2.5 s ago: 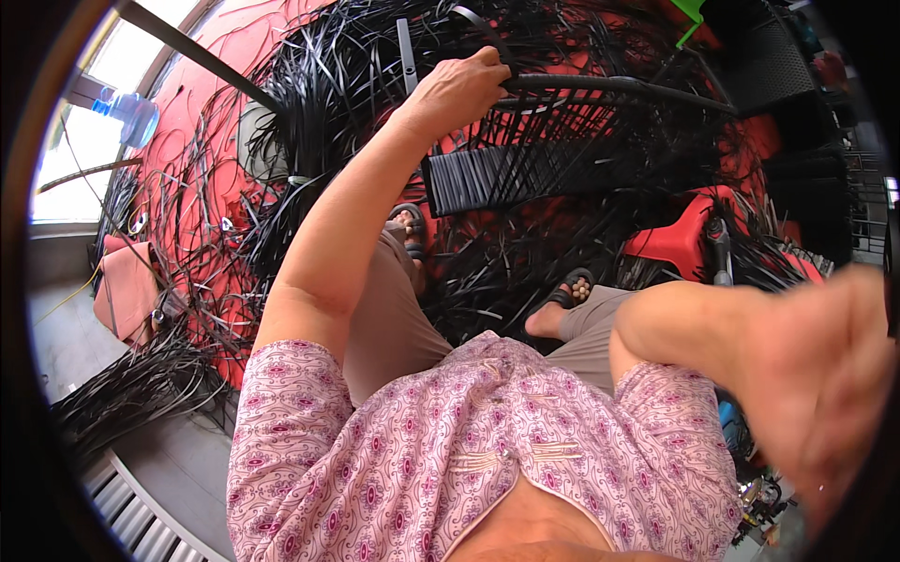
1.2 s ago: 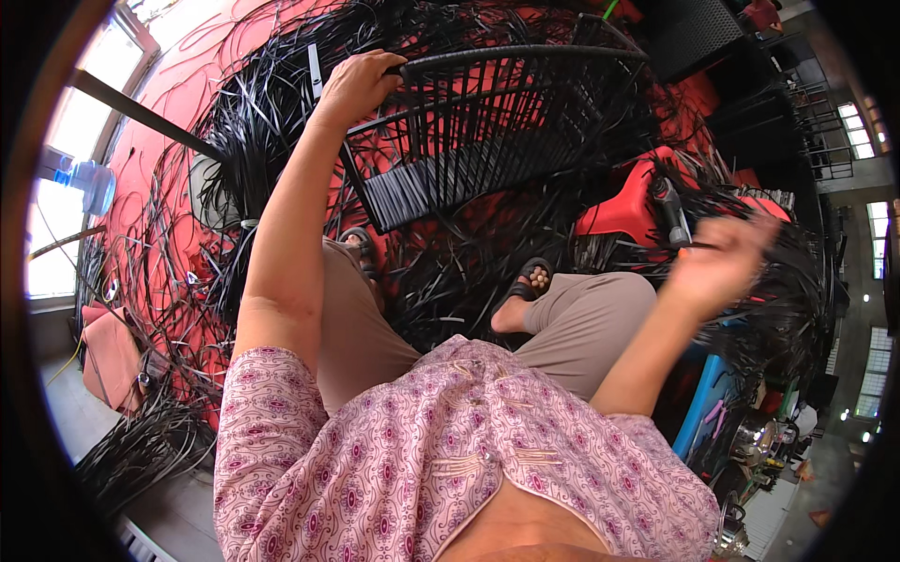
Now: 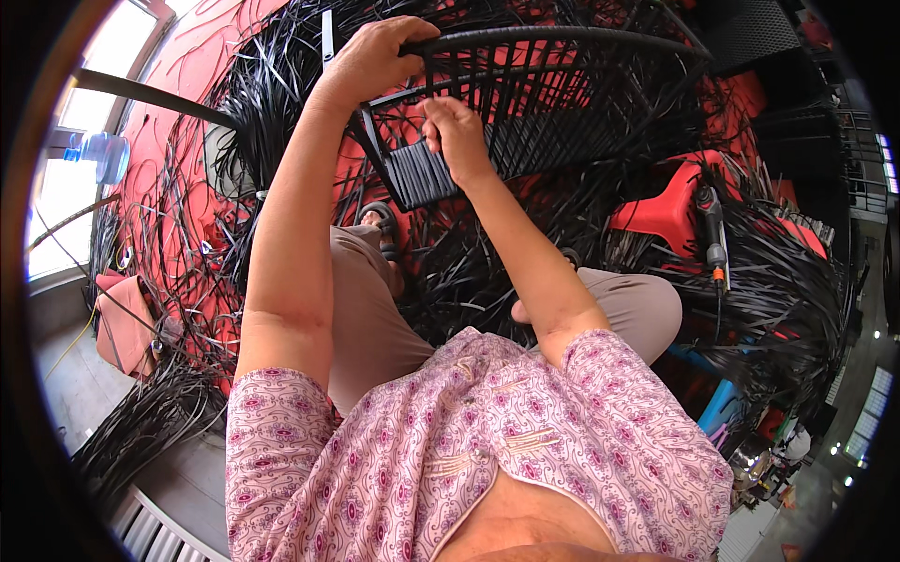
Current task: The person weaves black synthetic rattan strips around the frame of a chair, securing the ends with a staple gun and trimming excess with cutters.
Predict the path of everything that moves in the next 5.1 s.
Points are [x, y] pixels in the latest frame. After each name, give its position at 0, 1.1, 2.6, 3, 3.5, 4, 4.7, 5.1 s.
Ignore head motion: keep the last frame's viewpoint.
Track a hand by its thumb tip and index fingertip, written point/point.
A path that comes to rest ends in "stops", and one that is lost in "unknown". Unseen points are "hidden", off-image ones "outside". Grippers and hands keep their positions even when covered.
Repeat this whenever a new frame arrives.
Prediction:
black woven chair frame: [513, 105] [486, 103] [529, 51] [580, 69] [422, 57] [379, 57] [342, 79] [335, 87]
left hand: [417, 61]/[434, 30] [422, 156]/[420, 140] [458, 90]/[447, 78] outside [328, 25]/[328, 18] [304, 3]/outside outside [216, 71]/[214, 71]
right hand: [429, 102]/[418, 113] [436, 144]/[431, 153] [485, 81]/[475, 85] [576, 105]/[556, 110] [439, 111]/[429, 121] [408, 86]/[396, 92] [398, 124]/[394, 124] [403, 127]/[401, 131]

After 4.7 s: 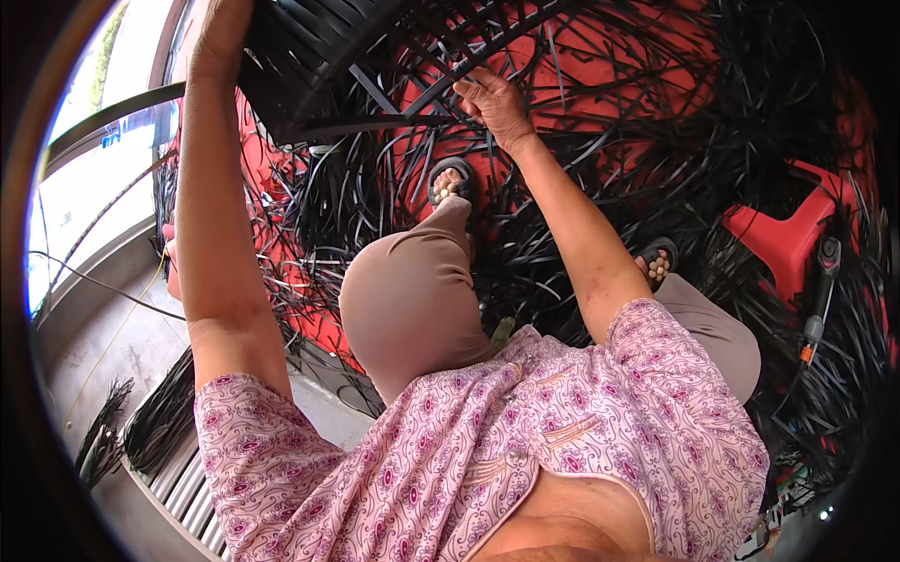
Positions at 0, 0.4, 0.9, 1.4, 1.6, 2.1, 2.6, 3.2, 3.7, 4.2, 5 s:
black woven chair frame: [352, 49] [340, 66] [365, 43] stops
black rattan strip: hidden [434, 67] [437, 83] [426, 92] [426, 87] [422, 88] [421, 90] [457, 83] [448, 79] [431, 78] [439, 86]
left hand: outside [167, 114]/[171, 105] [441, 107]/[448, 93] [446, 66]/[449, 73] [450, 64]/[451, 76] [448, 63]/[456, 87] [453, 65]/[456, 70] [468, 107]/[472, 99] [463, 114]/[477, 101] [448, 92]/[451, 75] [442, 90]/[441, 87]
right hand: [456, 86]/[453, 82] [464, 88]/[462, 91] [469, 89]/[461, 94] [468, 94]/[459, 94] [466, 91]/[459, 94] [461, 81]/[461, 89] [470, 56]/[466, 49] [477, 80]/[465, 90] [468, 93]/[463, 91] [453, 71]/[443, 70] [463, 92]/[454, 94]

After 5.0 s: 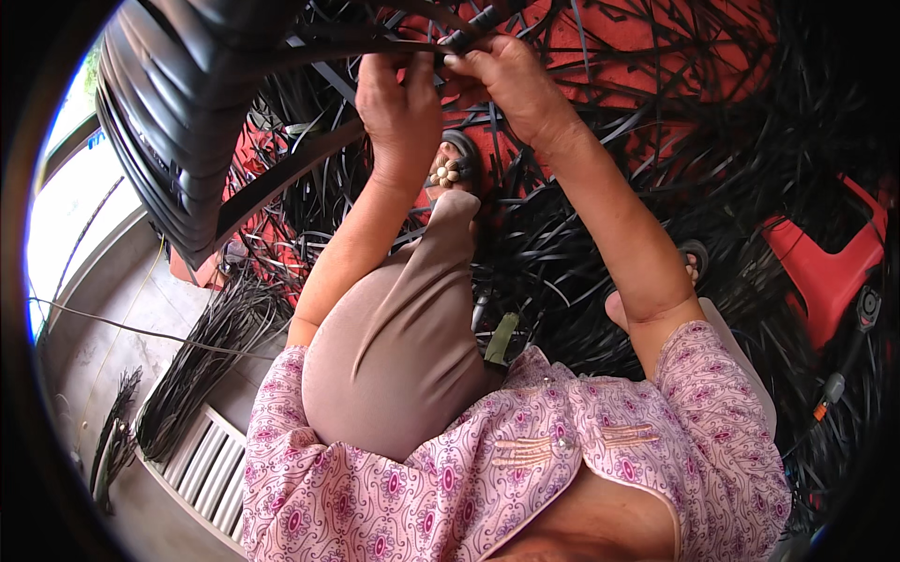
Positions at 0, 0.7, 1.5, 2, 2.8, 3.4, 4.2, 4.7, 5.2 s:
black woven chair frame: [246, 63] [246, 63] [246, 63] [245, 68] outside [638, 33] [634, 41] stops
black rattan strip: [415, 48] [482, 84] [428, 31] [414, 32] outside outside [500, 30] [488, 27] [497, 31]
left hand: [419, 53]/[417, 50] [457, 90]/[461, 75] [432, 39]/[425, 29] [429, 27]/[402, 11] outside outside [501, 35]/outside [479, 29]/outside [503, 36]/[491, 21]
right hand: [451, 54]/[438, 57] [454, 54]/[443, 52] [449, 38]/[438, 34] [449, 4]/outside outside outside [508, 17]/[505, 29] [508, 34]/[503, 43] [504, 42]/[502, 48]

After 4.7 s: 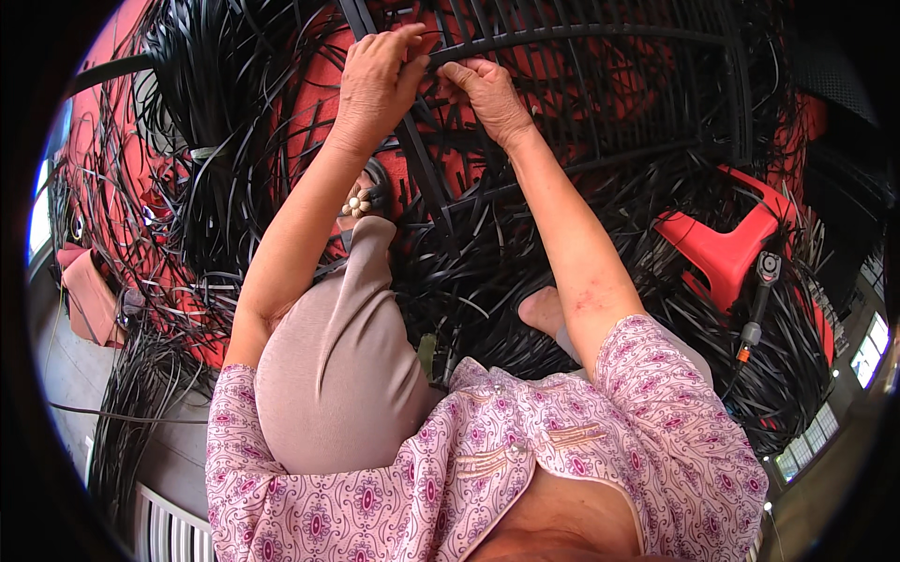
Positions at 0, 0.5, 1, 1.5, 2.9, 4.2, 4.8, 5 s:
gray pneumatic staple gun: [762, 292] [762, 292] [762, 292] [761, 285] [493, 111] [789, 195] [760, 280] [761, 275]
left hand: [422, 57]/[425, 27] [441, 66]/[431, 51] [419, 59]/[409, 43] [438, 66]/[422, 52] [449, 67]/[434, 43] [446, 74]/[429, 37] [421, 58]/[423, 40] [389, 20]/[382, 16]
right hand: [445, 64]/[436, 72] [438, 72]/[431, 77] [682, 155]/[688, 136] [747, 290]/[762, 288] [486, 144]/[496, 127] [778, 211]/[794, 172] [745, 280]/[766, 287] [748, 360]/[761, 360]

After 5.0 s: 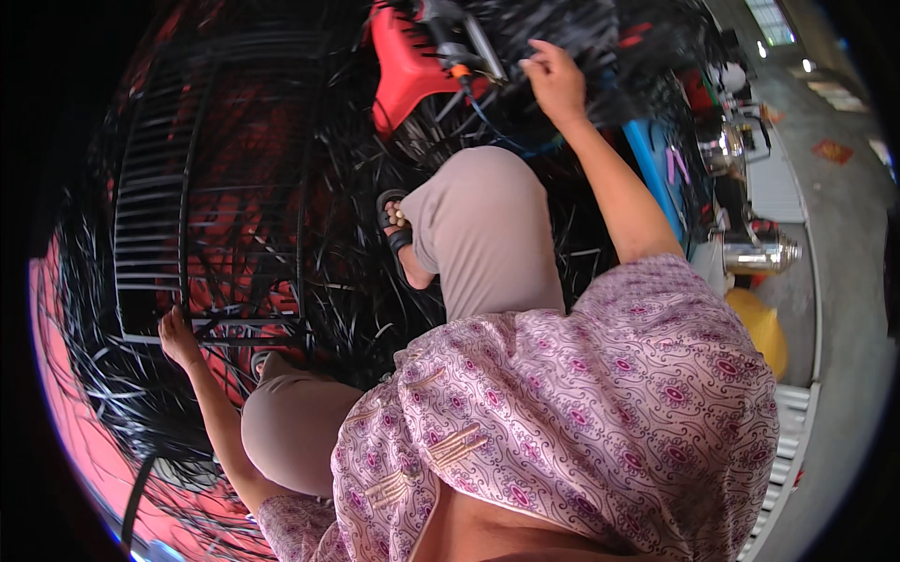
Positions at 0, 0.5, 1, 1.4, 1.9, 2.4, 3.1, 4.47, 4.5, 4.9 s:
pink-handled cutters: [675, 164] [665, 152] [719, 90] [165, 520] [111, 270] [192, 259] [191, 273] [688, 147] [689, 148] [683, 184]
left hand: [172, 309]/[171, 310] [253, 414]/[260, 412] [278, 462]/[289, 457] unknown
right hand: [527, 64]/[536, 45] [659, 155]/[664, 155] [727, 102]/[713, 92] [79, 437]/[63, 376] [115, 226]/[116, 234] [209, 241]/[185, 235] [202, 262]/[189, 252] [674, 140]/[680, 143] [674, 140]/[677, 141] [661, 110]/[685, 111]

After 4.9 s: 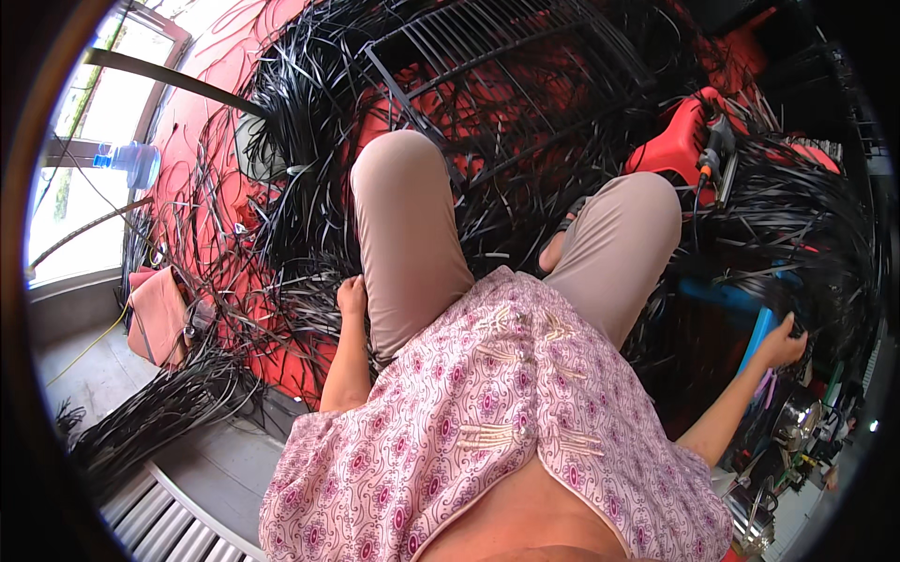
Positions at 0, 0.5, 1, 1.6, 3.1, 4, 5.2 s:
black woven chair frame: [499, 77] [499, 77] [445, 130] [484, 105] [483, 83] [498, 74] [497, 80]
left hand: [362, 277]/[359, 280] [286, 129]/[306, 128] [439, 147]/[444, 168] [437, 141]/[449, 152] [383, 28]/[383, 29] [388, 85]/[385, 85] [416, 76]/[419, 90]
right hand: [793, 312]/[806, 332] [715, 208]/[705, 198] [458, 343]/[461, 301] [545, 151]/[544, 149] [510, 28]/[518, 36] [406, 77]/[397, 80] [416, 93]/[407, 103]

